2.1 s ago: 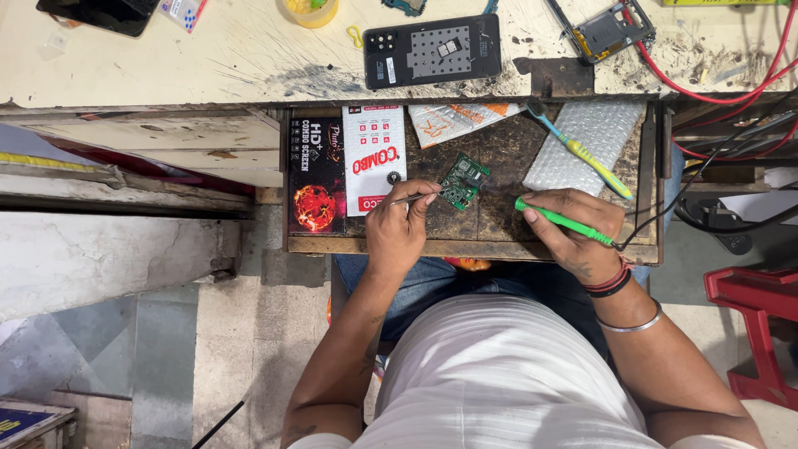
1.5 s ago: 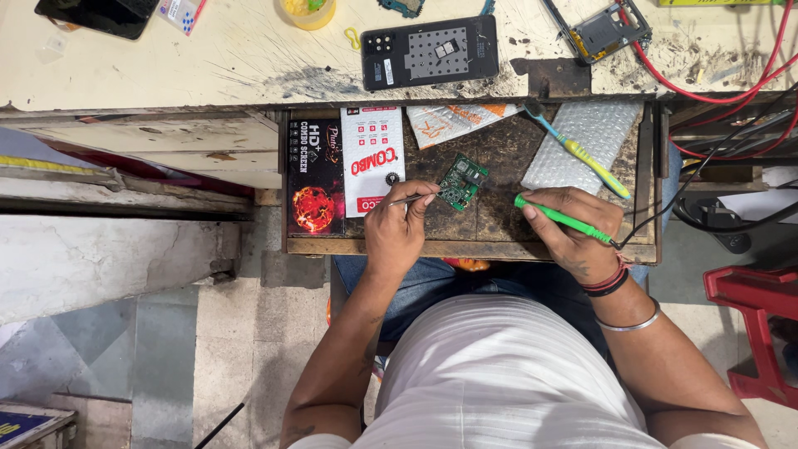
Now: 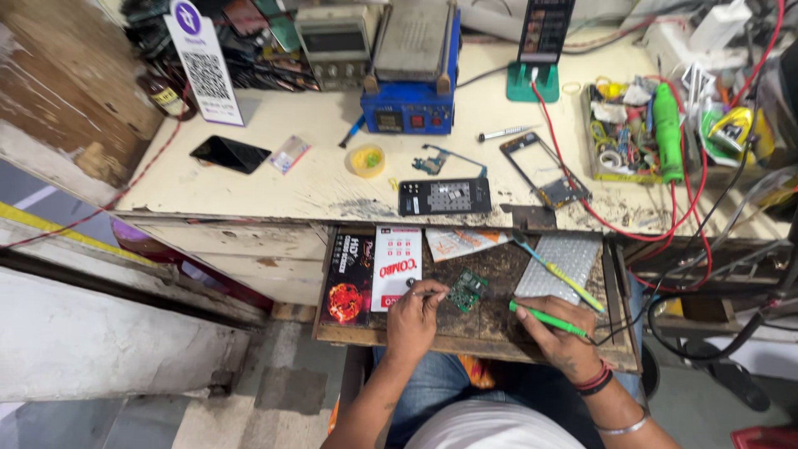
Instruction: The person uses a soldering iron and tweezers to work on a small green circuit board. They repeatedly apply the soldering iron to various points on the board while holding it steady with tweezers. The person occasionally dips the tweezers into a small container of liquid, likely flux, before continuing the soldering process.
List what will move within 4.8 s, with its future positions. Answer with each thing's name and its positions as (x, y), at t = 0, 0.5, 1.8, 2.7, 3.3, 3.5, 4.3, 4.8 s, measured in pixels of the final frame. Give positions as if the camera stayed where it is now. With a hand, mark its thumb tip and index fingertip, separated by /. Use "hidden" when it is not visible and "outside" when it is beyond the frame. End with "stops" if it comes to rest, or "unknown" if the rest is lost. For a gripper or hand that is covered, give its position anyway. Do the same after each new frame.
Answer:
green soldering iron: (536, 314) (534, 307) (566, 302) (559, 292) (529, 314) (529, 309) (560, 306) (563, 292)
metal tweezers: (428, 296) (426, 291) (436, 294) (433, 290) (406, 305) (404, 301) (427, 298) (436, 290)
left hand: (442, 291)/(439, 287) (445, 285)/(440, 280) (451, 291)/(449, 287) (445, 286)/(446, 281) (420, 297)/(420, 295) (418, 295)/(419, 291) (442, 295)/(440, 291) (453, 286)/(448, 281)
right hand: (523, 309)/(520, 301) (519, 303)/(519, 294) (553, 290)/(545, 281) (549, 281)/(540, 272) (524, 312)/(520, 301) (522, 310)/(517, 298) (549, 309)/(551, 295) (552, 290)/(553, 279)

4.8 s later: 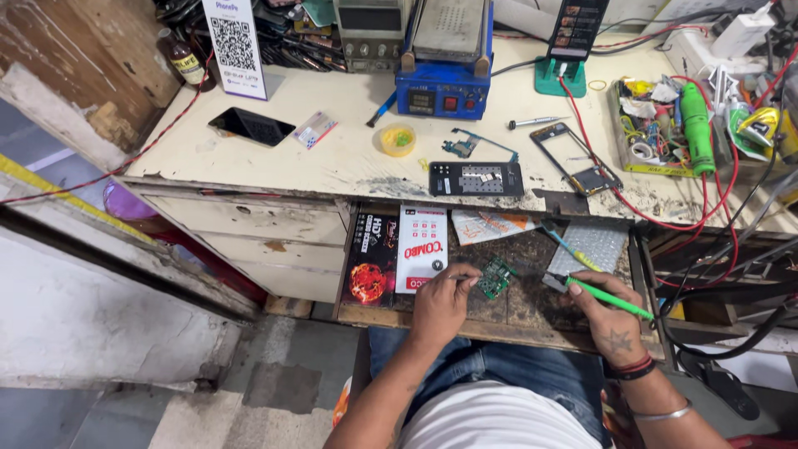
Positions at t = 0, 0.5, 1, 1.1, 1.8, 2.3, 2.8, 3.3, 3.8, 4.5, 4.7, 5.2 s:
green soldering iron: (583, 288) (585, 298) (585, 316) (584, 318) (569, 328) (565, 332) (564, 331) (565, 330) (561, 329) (558, 328) stops
metal tweezers: (459, 279) (452, 286) (454, 296) (454, 296) (458, 307) (457, 308) (456, 310) (455, 310) (451, 307) (449, 306) stops
left hand: (476, 276)/(471, 270) (470, 282)/(466, 277) (471, 292)/(467, 289) (471, 293)/(467, 289) (473, 299)/(468, 295) (473, 301)/(468, 297) (473, 302)/(468, 298) (473, 301)/(469, 298) (470, 300)/(466, 297) (464, 298)/(461, 298) stops
right hand: (573, 286)/(573, 276) (573, 296)/(573, 285) (570, 314)/(570, 303) (566, 317)/(571, 306) (547, 316)/(556, 315) (545, 320)/(551, 317) (545, 321)/(551, 318) (545, 320)/(551, 318) (540, 319)/(548, 316) (536, 317)/(543, 311) stops

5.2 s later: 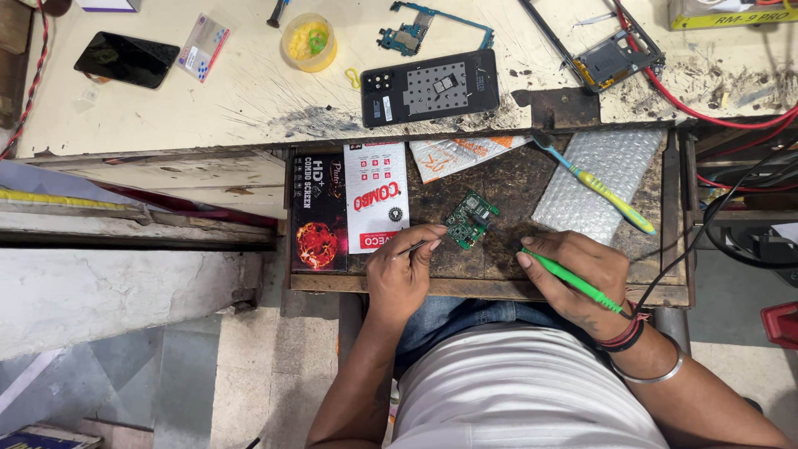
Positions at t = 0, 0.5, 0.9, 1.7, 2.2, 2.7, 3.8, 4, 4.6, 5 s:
green soldering iron: (549, 266) (548, 265) (550, 264) (547, 259) (550, 263) (554, 264) (601, 221) (576, 218) (579, 224) (572, 274)
right hand: (523, 253)/(530, 246) (522, 254)/(529, 246) (524, 251)/(531, 243) (522, 250)/(530, 243) (524, 252)/(532, 242) (527, 253)/(535, 243) (582, 199)/(593, 193) (563, 205)/(563, 196) (564, 212)/(573, 203) (548, 262)/(558, 257)

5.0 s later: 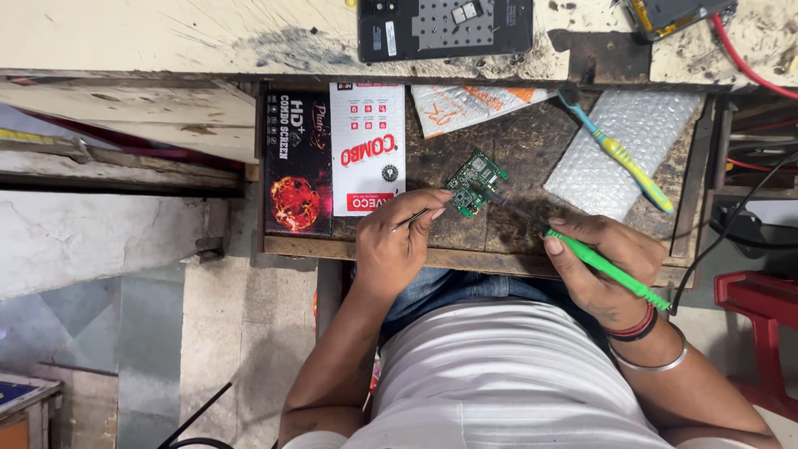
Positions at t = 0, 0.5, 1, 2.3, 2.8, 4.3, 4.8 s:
green soldering iron: (576, 248) (568, 246) (564, 246) (543, 267) (540, 273) (553, 258) (549, 249)
right hand: (552, 234)/(563, 228) (545, 233)/(558, 224) (542, 235)/(551, 223) (517, 254)/(524, 240) (515, 254)/(515, 241) (530, 244)/(534, 231) (523, 237)/(528, 222)

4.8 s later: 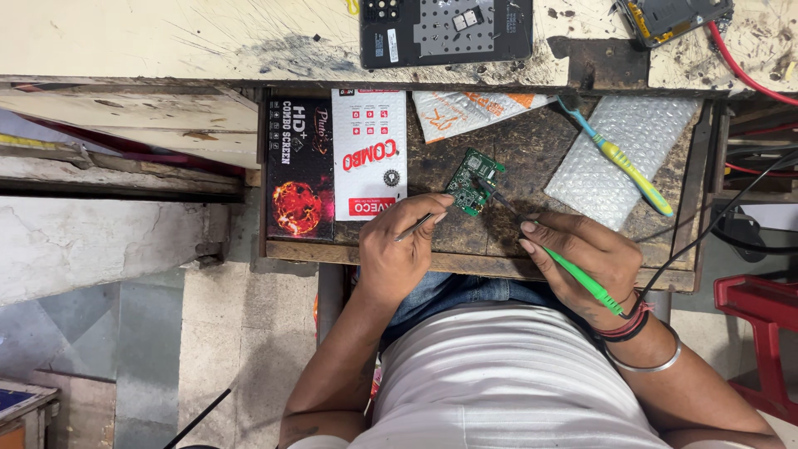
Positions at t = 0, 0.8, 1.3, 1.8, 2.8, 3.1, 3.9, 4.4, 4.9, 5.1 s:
green soldering iron: (550, 253) (560, 259) (553, 259) (543, 260) (573, 248) (580, 249) (580, 259) (564, 269) (559, 273) (555, 277)
right hand: (524, 241)/(529, 226) (537, 243)/(544, 232) (530, 245)/(534, 229) (518, 250)/(521, 237) (549, 230)/(556, 224) (556, 229)/(563, 221) (555, 243)/(561, 232) (538, 254)/(543, 245) (537, 260)/(540, 250) (530, 262)/(535, 250)

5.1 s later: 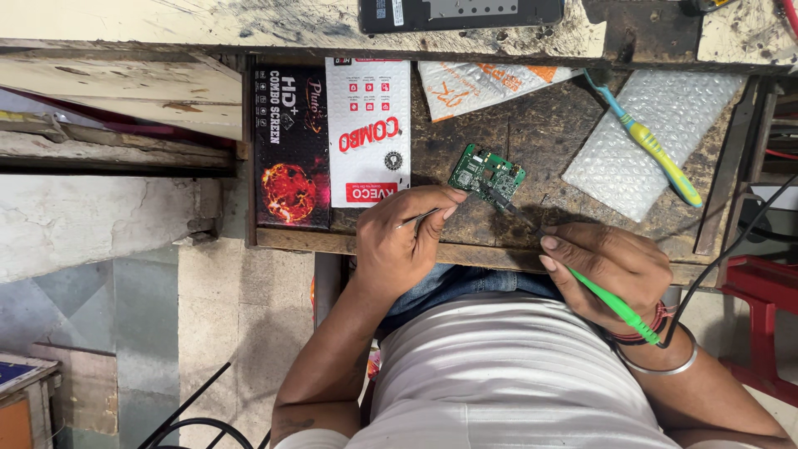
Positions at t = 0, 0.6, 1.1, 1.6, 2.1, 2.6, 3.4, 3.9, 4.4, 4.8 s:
green soldering iron: (569, 268) (567, 270) (562, 274) (567, 263) (585, 242) (596, 243) (615, 236) (617, 235) (623, 244) (610, 246)
metal tweezers: (428, 213) (429, 213) (429, 213) (429, 209) (413, 201) (410, 201) (404, 195) stops
small green circuit board: (487, 176) (488, 176) (488, 177) (501, 156) (499, 157) (480, 173) (475, 176) stops
left hand: (451, 202)/(443, 200) (453, 202)/(444, 199) (455, 204)/(445, 201) (452, 201)/(443, 196) (442, 196)/(436, 189) (441, 192)/(434, 186) (433, 187)/(426, 185) stops
right hand: (541, 251)/(548, 239) (540, 254)/(547, 243) (535, 254)/(541, 247) (545, 245)/(554, 239) (561, 226)/(568, 214) (570, 229)/(576, 220) (590, 212)/(596, 215) (595, 213)/(597, 211) (601, 222)/(602, 223) (587, 224)/(594, 224)

